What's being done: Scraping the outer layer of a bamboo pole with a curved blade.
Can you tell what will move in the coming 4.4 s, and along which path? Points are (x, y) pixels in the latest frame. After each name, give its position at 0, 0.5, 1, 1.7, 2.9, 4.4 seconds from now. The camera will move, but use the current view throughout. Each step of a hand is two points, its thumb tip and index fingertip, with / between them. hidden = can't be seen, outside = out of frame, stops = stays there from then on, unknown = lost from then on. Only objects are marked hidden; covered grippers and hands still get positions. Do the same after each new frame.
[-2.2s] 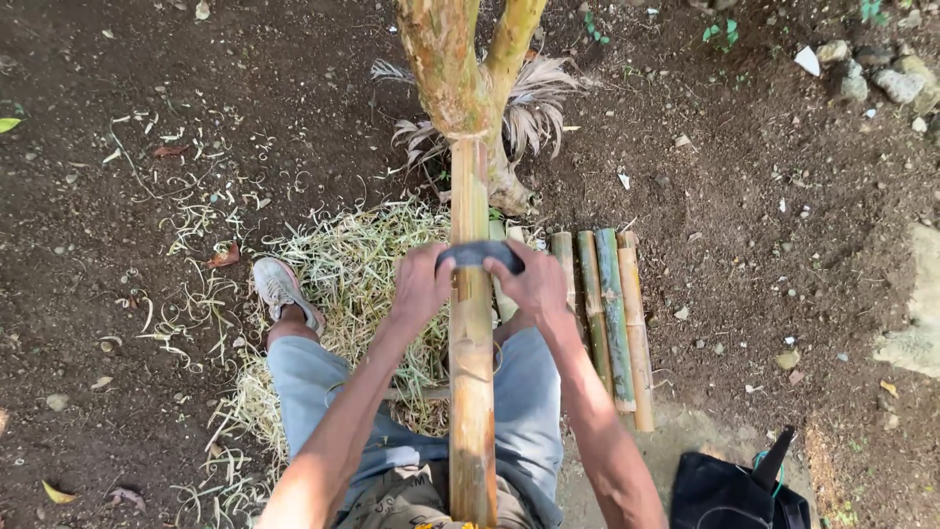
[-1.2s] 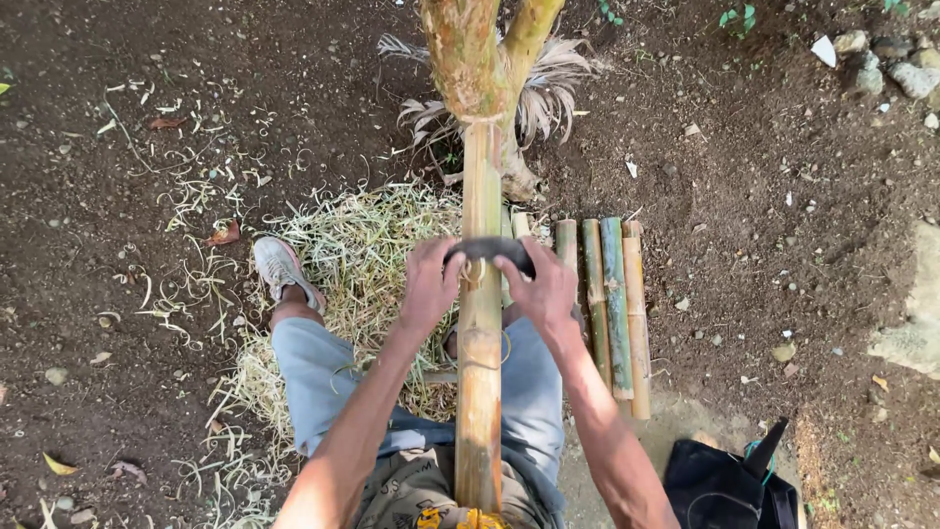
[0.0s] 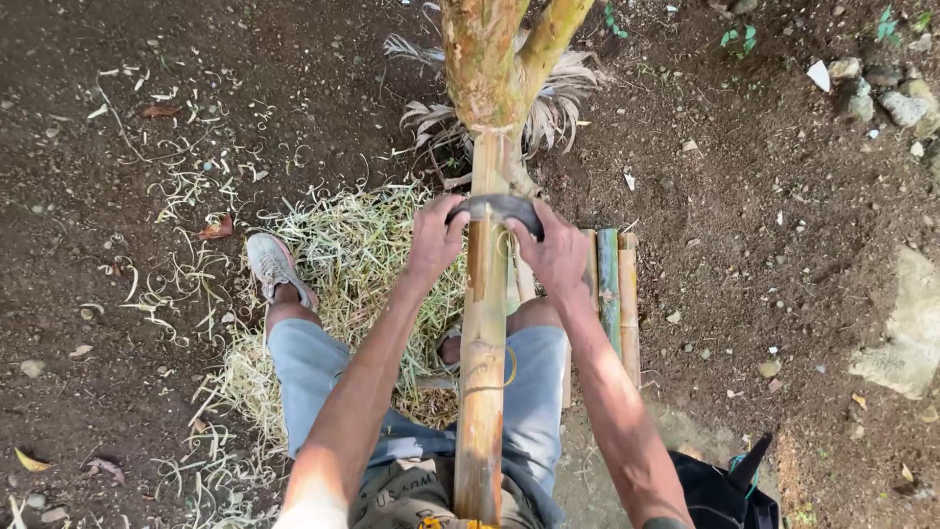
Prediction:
curved sickle blade: (495, 207) (495, 325) (531, 302) (533, 245) (532, 251) (521, 189)
long scraped bamboo pole: (485, 323) (485, 323) (483, 327) (506, 343) stops
left hand: (466, 215)/(463, 207) (449, 340)/(449, 321) (502, 353)/(472, 307) (515, 246)/(508, 219) (505, 252)/(498, 228) (494, 190)/(486, 175)
right hand: (506, 221)/(532, 206) (512, 343)/(529, 314) (547, 335)/(556, 320) (537, 259)/(558, 248) (532, 265)/(556, 251) (536, 209)/(555, 194)

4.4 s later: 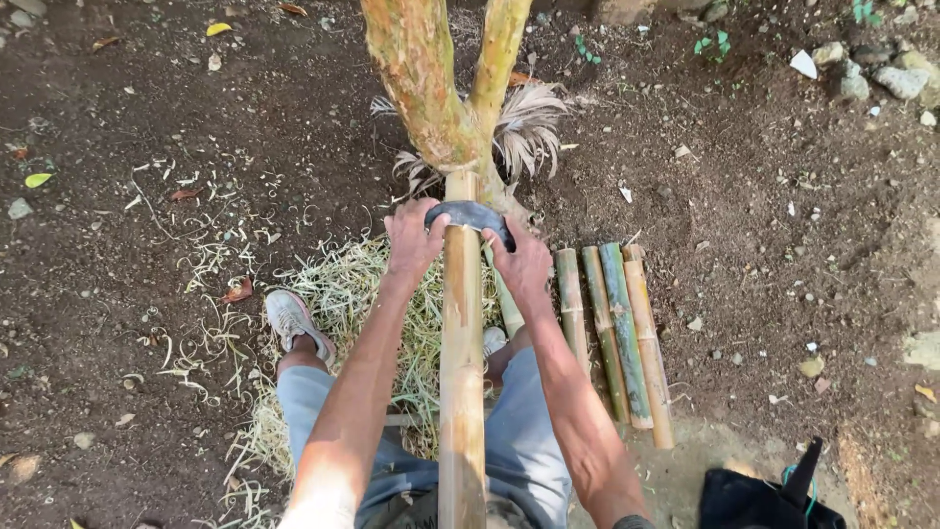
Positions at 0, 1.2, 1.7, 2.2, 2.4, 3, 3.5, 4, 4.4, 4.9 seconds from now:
curved sickle blade: (472, 215) (467, 210) (473, 316) (477, 242) (479, 257) (470, 271) (462, 196) (463, 266) (461, 321) (462, 201)
left hand: (447, 219)/(439, 206) (441, 218)/(434, 205) (442, 327)/(434, 310) (448, 252)/(443, 242) (448, 265)/(442, 249) (437, 282)/(435, 270) (435, 208)/(429, 197) (433, 280)/(426, 269) (426, 335)/(415, 317) (435, 211)/(435, 210)
right hand: (485, 231)/(505, 215) (480, 226)/(501, 209) (489, 335)/(511, 313) (488, 263)/(512, 248) (490, 277)/(509, 264) (488, 286)/(500, 265) (480, 209)/(500, 191) (479, 281)/(499, 268) (479, 330)/(492, 317) (481, 212)/(497, 199)

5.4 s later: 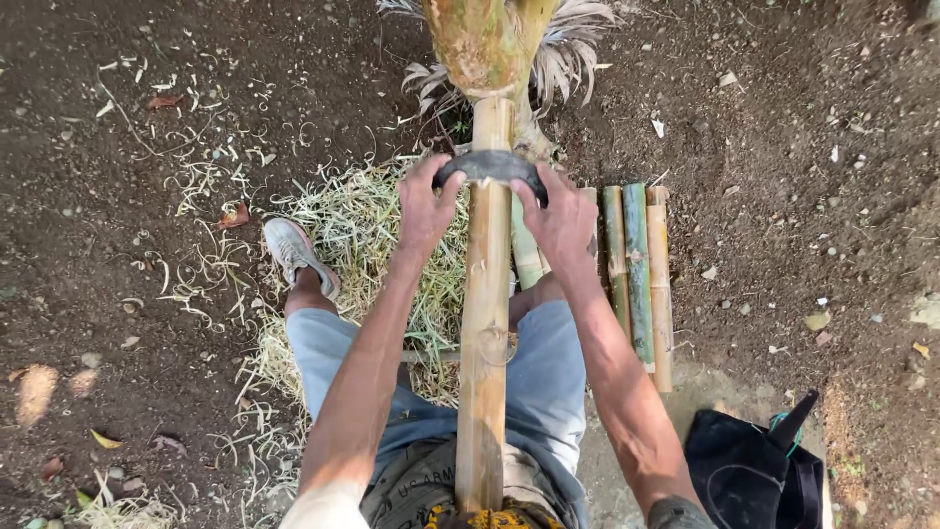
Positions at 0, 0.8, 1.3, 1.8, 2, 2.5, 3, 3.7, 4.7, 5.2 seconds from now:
curved sickle blade: (491, 165) (486, 211) (484, 144) (487, 246) (483, 311) (488, 159) (484, 155) (481, 282) (478, 158) (479, 257)
left hand: (460, 173)/(454, 170) (452, 224)/(444, 228) (456, 157)/(447, 146) (454, 261)/(443, 250) (446, 333)/(433, 323) (455, 173)/(454, 173) (456, 172)/(450, 161) (446, 303)/(437, 300) (454, 173)/(450, 169) (451, 273)/(440, 262)
right hand: (513, 185)/(535, 173) (504, 225)/(525, 206) (506, 157)/(529, 140) (510, 262)/(531, 248) (504, 320)/(524, 293) (506, 174)/(528, 154) (506, 170)/(529, 150) (500, 298)/(514, 283) (498, 169)/(524, 156) (502, 273)/(522, 254)

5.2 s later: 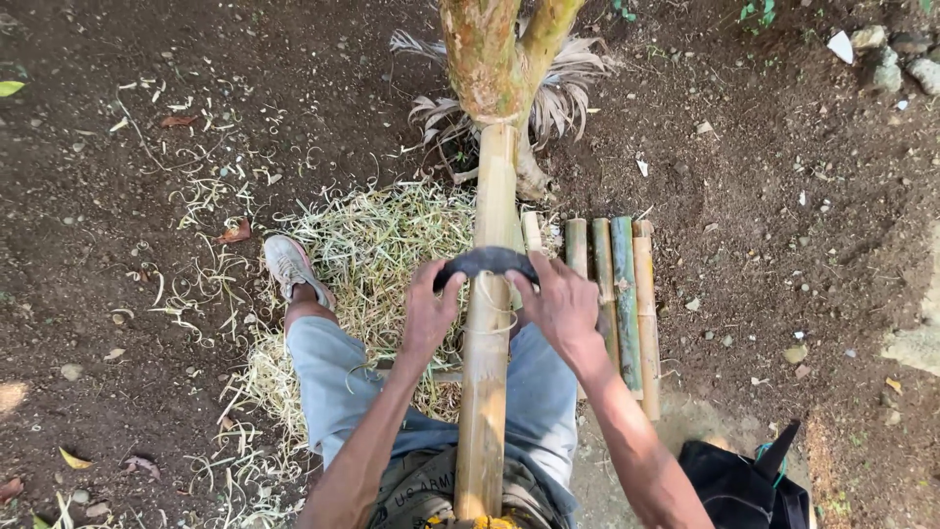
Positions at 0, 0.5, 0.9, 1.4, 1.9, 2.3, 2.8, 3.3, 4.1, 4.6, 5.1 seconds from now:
curved sickle blade: (488, 260) (519, 274) (630, 303) (646, 328) (579, 251) (518, 180) (515, 148) (515, 233) (508, 193) (508, 163) (500, 266)
long scraped bamboo pole: (488, 322) (488, 322) (489, 316) (499, 306) (491, 326) stops
left hand: (459, 276)/(449, 265) (414, 326)/(426, 321) (492, 351)/(474, 303) (521, 342)/(474, 293) (468, 307)/(470, 307) (487, 172)/(479, 150) (487, 152)/(476, 136) (482, 238)/(470, 218) (478, 200)/(470, 188) (476, 177)/(470, 160) (468, 277)/(455, 259)
right hand: (510, 274)/(530, 258) (545, 310)/(547, 300) (654, 335)/(662, 338) (662, 357)/(683, 370) (603, 288)/(606, 294) (527, 195)/(547, 204) (525, 164)/(547, 164) (527, 252)/(546, 251) (522, 207)/(548, 210) (522, 180)/(545, 178) (518, 281)/(541, 272)

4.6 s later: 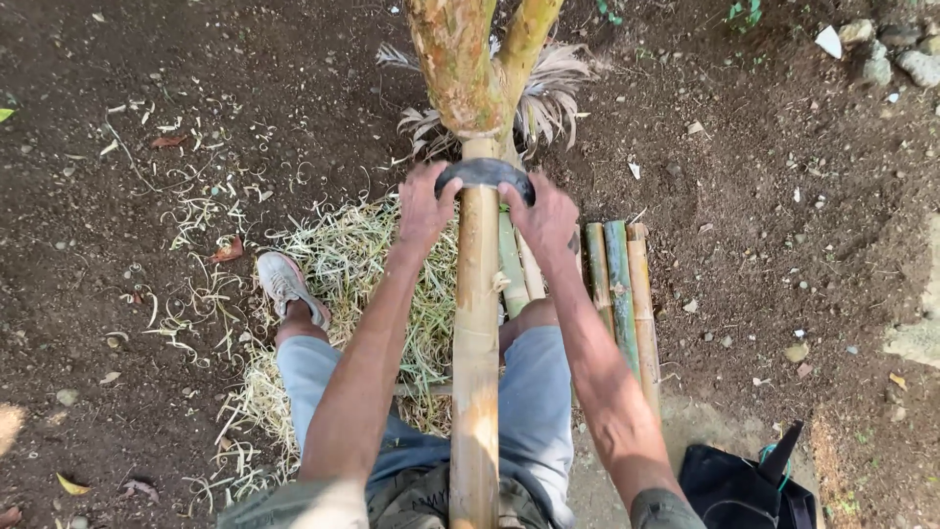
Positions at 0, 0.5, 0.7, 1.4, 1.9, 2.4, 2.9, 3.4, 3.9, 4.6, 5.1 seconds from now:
curved sickle blade: (486, 172) (479, 274) (480, 325) (473, 161) (474, 207) (475, 313) (474, 175) (472, 171) (473, 271) (535, 316) (509, 280)
left hand: (456, 187)/(450, 171) (448, 286)/(436, 269) (444, 341)/(429, 323) (446, 174)/(438, 159) (446, 220)/(438, 205) (442, 331)/(436, 322) (447, 188)/(442, 189) (445, 184)/(434, 170) (444, 285)/(432, 270) (480, 380)/(453, 335) (481, 370)/(438, 327)
right hand: (500, 189)/(524, 186) (497, 289)/(521, 279) (497, 335)/(516, 322) (491, 172)/(518, 163) (490, 221)/(518, 215) (492, 323)/(522, 311) (488, 187)/(518, 186) (487, 183)/(515, 176) (492, 284)/(518, 279) (561, 343)/(567, 348) (537, 307)/(541, 315)

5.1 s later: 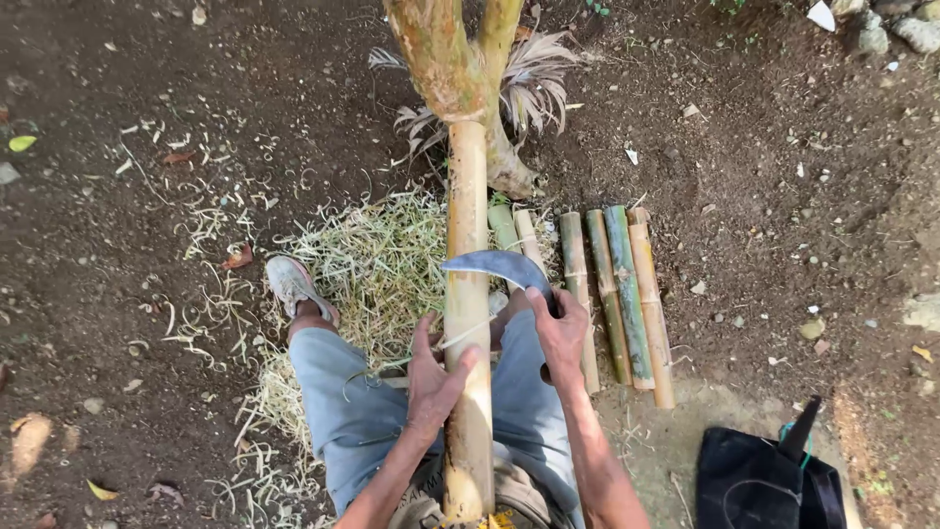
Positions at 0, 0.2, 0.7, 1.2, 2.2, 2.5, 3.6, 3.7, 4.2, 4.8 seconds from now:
curved sickle blade: (504, 264) (490, 229) (481, 147) (487, 162) (492, 275) (479, 156) (477, 295) (479, 320) (480, 184) (479, 172)
left hand: (476, 353)/(434, 313) (432, 292)/(403, 259) (453, 154)/(445, 136) (454, 170)/(446, 151) (457, 286)/(446, 267) (449, 168)/(446, 153) (443, 310)/(432, 291) (444, 330)/(433, 308) (451, 195)/(449, 179) (452, 185)/(445, 167)
right hand: (533, 290)/(538, 299) (518, 251)/(532, 266) (493, 160)/(514, 163) (497, 177)/(518, 172) (505, 290)/(526, 286) (492, 169)/(520, 174) (493, 315)/(515, 313) (496, 329)/(516, 326) (495, 197)/(522, 206) (496, 187)/(524, 187)

